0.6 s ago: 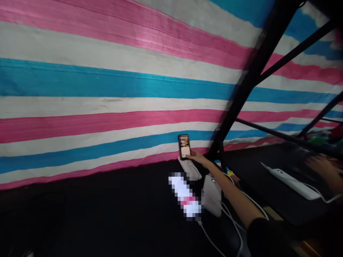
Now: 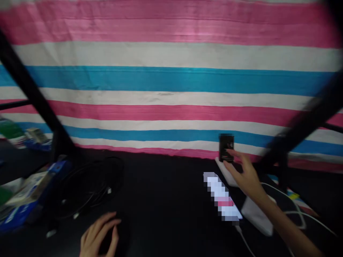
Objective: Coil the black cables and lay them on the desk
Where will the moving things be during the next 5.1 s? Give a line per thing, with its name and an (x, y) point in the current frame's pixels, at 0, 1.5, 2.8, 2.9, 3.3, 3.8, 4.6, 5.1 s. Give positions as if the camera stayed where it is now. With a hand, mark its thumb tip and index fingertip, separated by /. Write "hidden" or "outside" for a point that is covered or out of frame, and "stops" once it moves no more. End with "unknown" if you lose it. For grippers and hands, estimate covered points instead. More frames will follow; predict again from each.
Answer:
coiled black cable bundle: (86, 187) (96, 176) (97, 177) (100, 176) (112, 180) (121, 187) (138, 202) (137, 202)
left hand: (116, 228)/(120, 219) (106, 168)/(107, 165) (116, 175)/(112, 175) (117, 176)/(113, 174) (116, 179)/(124, 170) unknown
right hand: (223, 160)/(226, 150) (151, 186)/(151, 185) (153, 186)/(151, 186) (153, 186)/(151, 186) (154, 188)/(151, 187) (156, 185)/(153, 181) (160, 185)/(157, 177) (161, 184)/(158, 179)

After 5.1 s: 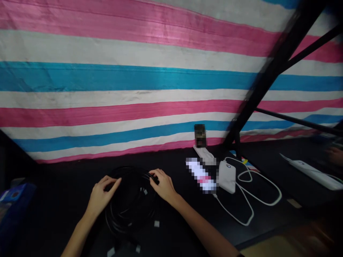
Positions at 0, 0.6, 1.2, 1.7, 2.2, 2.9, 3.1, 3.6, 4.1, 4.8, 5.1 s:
coiled black cable bundle: (130, 202) (131, 202) (131, 205) (135, 203) (137, 200) (139, 195) (139, 197) (139, 202) (139, 206) (134, 196) (137, 196)
left hand: (120, 180)/(119, 183) (112, 178)/(117, 179) (117, 178)/(118, 178) (117, 183)/(118, 182) (115, 180)/(111, 172) (111, 182)/(110, 179) (113, 178)/(110, 174) (125, 182)/(126, 180) unknown
right hand: (151, 179)/(148, 175) (152, 181)/(145, 179) (151, 179)/(146, 177) (151, 179)/(154, 162) (151, 176)/(151, 173) (151, 175)/(153, 166) (151, 177)/(151, 166) (151, 177)/(149, 175) (151, 177)/(152, 179) (159, 175)/(156, 181) (154, 174)/(154, 175)

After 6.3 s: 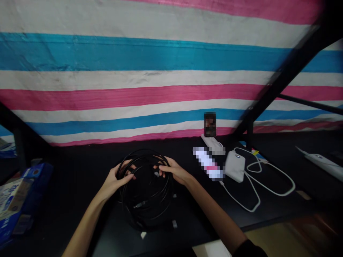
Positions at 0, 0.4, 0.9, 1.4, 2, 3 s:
coiled black cable bundle: (146, 187) (147, 189) (147, 191) (148, 192) (127, 218) (113, 207)
left hand: (133, 173)/(133, 161) (134, 170)/(131, 169) (132, 167)/(128, 157) (141, 176)/(139, 186) (116, 200)/(133, 195) (123, 190)/(131, 182)
right hand: (158, 167)/(153, 158) (163, 156)/(153, 161) (157, 168)/(152, 162) (154, 164)/(156, 165) (122, 199)/(117, 206) (143, 167)/(139, 162)

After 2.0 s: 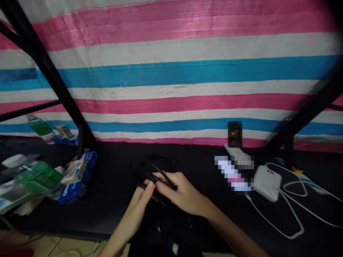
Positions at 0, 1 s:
coiled black cable bundle: (160, 196) (145, 190)
left hand: (152, 181)/(161, 183) (155, 176)/(159, 174)
right hand: (158, 179)/(152, 186) (168, 164)/(164, 160)

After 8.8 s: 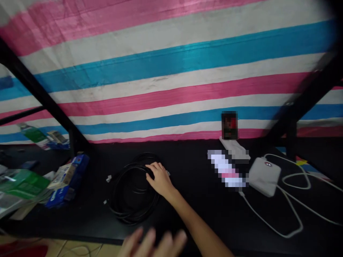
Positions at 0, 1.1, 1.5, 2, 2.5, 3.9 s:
left hand: (137, 204)/(135, 202) (124, 201)/(129, 203) (132, 202)/(133, 200) unknown

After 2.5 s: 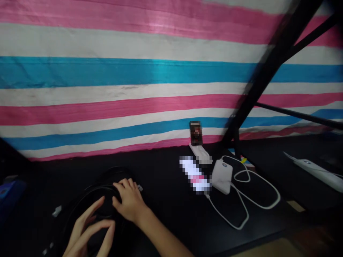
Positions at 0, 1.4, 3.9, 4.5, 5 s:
coiled black cable bundle: (91, 216) (94, 216) (89, 218) (60, 244) (68, 240)
left hand: (113, 226)/(113, 223) (101, 219)/(95, 234) unknown
right hand: (113, 199)/(113, 184) (114, 197)/(110, 185) (109, 192)/(110, 180) (76, 231)/(70, 221) (116, 182)/(103, 183)

